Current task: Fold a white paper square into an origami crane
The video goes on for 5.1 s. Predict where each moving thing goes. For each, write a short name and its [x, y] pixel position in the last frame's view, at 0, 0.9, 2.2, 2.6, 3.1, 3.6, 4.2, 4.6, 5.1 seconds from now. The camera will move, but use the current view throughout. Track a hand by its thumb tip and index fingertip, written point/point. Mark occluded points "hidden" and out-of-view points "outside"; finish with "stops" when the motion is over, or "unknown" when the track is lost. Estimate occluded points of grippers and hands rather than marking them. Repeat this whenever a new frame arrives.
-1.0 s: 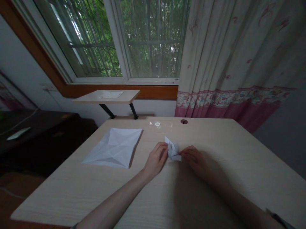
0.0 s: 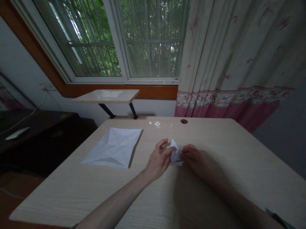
white origami crane: [176, 154] [175, 154] [177, 155] [179, 154] [200, 144] [211, 140] [219, 138] stops
left hand: [168, 156]/[175, 149] [168, 156]/[172, 153] [173, 156]/[173, 158] [176, 158]/[175, 156] [194, 151]/[195, 151] [199, 144]/[201, 143] [210, 147]/[210, 136] [209, 146]/[211, 132] [195, 141]/[198, 129]
right hand: [183, 153]/[184, 157] [183, 155]/[184, 157] [182, 161]/[180, 162] [184, 159]/[185, 161] [203, 147]/[204, 150] [215, 142]/[216, 144] [220, 141]/[222, 142] [221, 141]/[224, 138] [223, 142]/[224, 137]

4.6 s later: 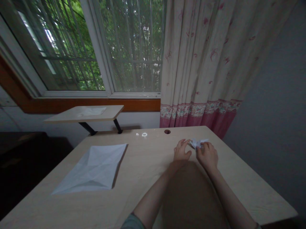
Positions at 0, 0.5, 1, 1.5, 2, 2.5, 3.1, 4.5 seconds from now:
creased white paper square: [95, 167] [95, 167] [95, 167] [95, 167] [97, 169] [98, 170] [99, 171] [161, 161]
left hand: [189, 153]/[190, 140] [178, 150]/[179, 139] [155, 151]/[157, 144] [108, 153]/[112, 149] [100, 160]/[92, 155] [101, 161]/[91, 157] [96, 160]/[94, 154] [143, 158]/[146, 156]
right hand: [199, 146]/[201, 144] [199, 147]/[200, 143] [179, 152]/[176, 149] [144, 154]/[140, 153] [119, 167]/[122, 157] [119, 171]/[120, 156] [119, 168]/[115, 162] [175, 154]/[173, 149]

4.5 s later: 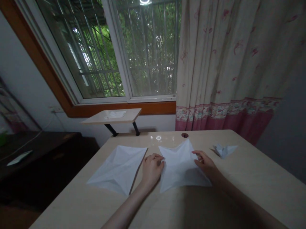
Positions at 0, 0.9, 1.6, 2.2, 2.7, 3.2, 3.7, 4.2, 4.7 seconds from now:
creased white paper square: [181, 167] [181, 168] [181, 171] [181, 173] [182, 175] [183, 180] [182, 182] [182, 181] [181, 179]
left hand: [161, 161]/[164, 160] [162, 164]/[162, 156] [159, 166]/[155, 146] [153, 156]/[160, 157] [154, 158]/[166, 163] [170, 170]/[175, 172] [177, 180]/[181, 175] [179, 186]/[182, 173] [177, 182]/[181, 171]
right hand: [196, 160]/[192, 154] [199, 162]/[197, 152] [199, 163]/[197, 151] [209, 152]/[199, 151] [213, 154]/[195, 163] [203, 162]/[193, 172] [191, 180]/[183, 174] [191, 184]/[181, 172] [189, 189]/[181, 169]

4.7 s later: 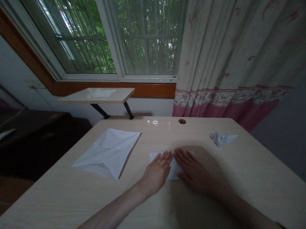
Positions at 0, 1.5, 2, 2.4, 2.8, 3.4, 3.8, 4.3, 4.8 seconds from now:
creased white paper square: [174, 165] [173, 162] [173, 162] [172, 162] [172, 161] [173, 161] [174, 158] [176, 166] [174, 164]
left hand: [169, 167]/[174, 157] [170, 166]/[169, 151] [171, 170]/[167, 151] [171, 175]/[167, 151] [171, 176]/[171, 155] [170, 170]/[169, 164] [167, 165]/[170, 162] [163, 166]/[169, 160] [161, 159]/[165, 155]
right hand: [180, 173]/[175, 155] [178, 172]/[176, 153] [180, 173]/[176, 153] [181, 177]/[178, 152] [181, 180]/[176, 153] [182, 172]/[177, 160] [187, 164]/[180, 162] [193, 164]/[186, 162] [191, 159]/[185, 154]

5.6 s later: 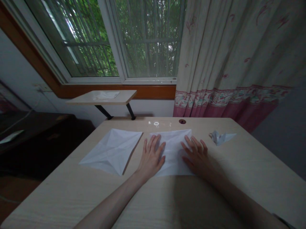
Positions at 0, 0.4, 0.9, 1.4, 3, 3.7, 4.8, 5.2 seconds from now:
creased white paper square: [173, 153] [173, 154] [173, 154] [173, 154] [171, 158] [167, 159] [167, 159] [171, 165]
left hand: [163, 155]/[166, 144] [165, 158]/[167, 150] [169, 166]/[170, 153] [170, 167]/[170, 152] [172, 167]/[171, 152] [155, 145]/[155, 138] [166, 158]/[170, 152] [170, 167]/[176, 161]
right hand: [184, 155]/[181, 144] [184, 154]/[186, 141] [187, 152]/[189, 141] [189, 151]/[190, 144] [196, 156]/[180, 147] [183, 174]/[174, 154] [179, 168]/[173, 163] [186, 157]/[185, 161]

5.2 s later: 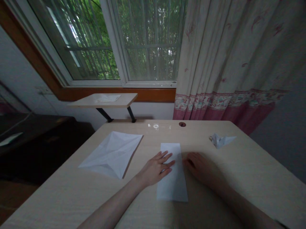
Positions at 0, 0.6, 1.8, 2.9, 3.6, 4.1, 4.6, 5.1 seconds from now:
creased white paper square: [172, 169] [172, 168] [169, 165] [169, 172] [170, 177] [170, 178] [170, 177] [170, 166]
left hand: [171, 170]/[176, 164] [172, 170]/[177, 162] [169, 166]/[173, 158] [168, 172]/[175, 165] [170, 175]/[178, 169] [170, 175]/[178, 169] [170, 181]/[178, 169] [170, 164]/[174, 158]
right hand: [186, 160]/[186, 164] [183, 165]/[187, 169] [184, 185]/[191, 187] [185, 166]/[189, 171] [187, 166]/[189, 172] [189, 156]/[192, 161] [189, 154]/[192, 160] [188, 154]/[190, 160]

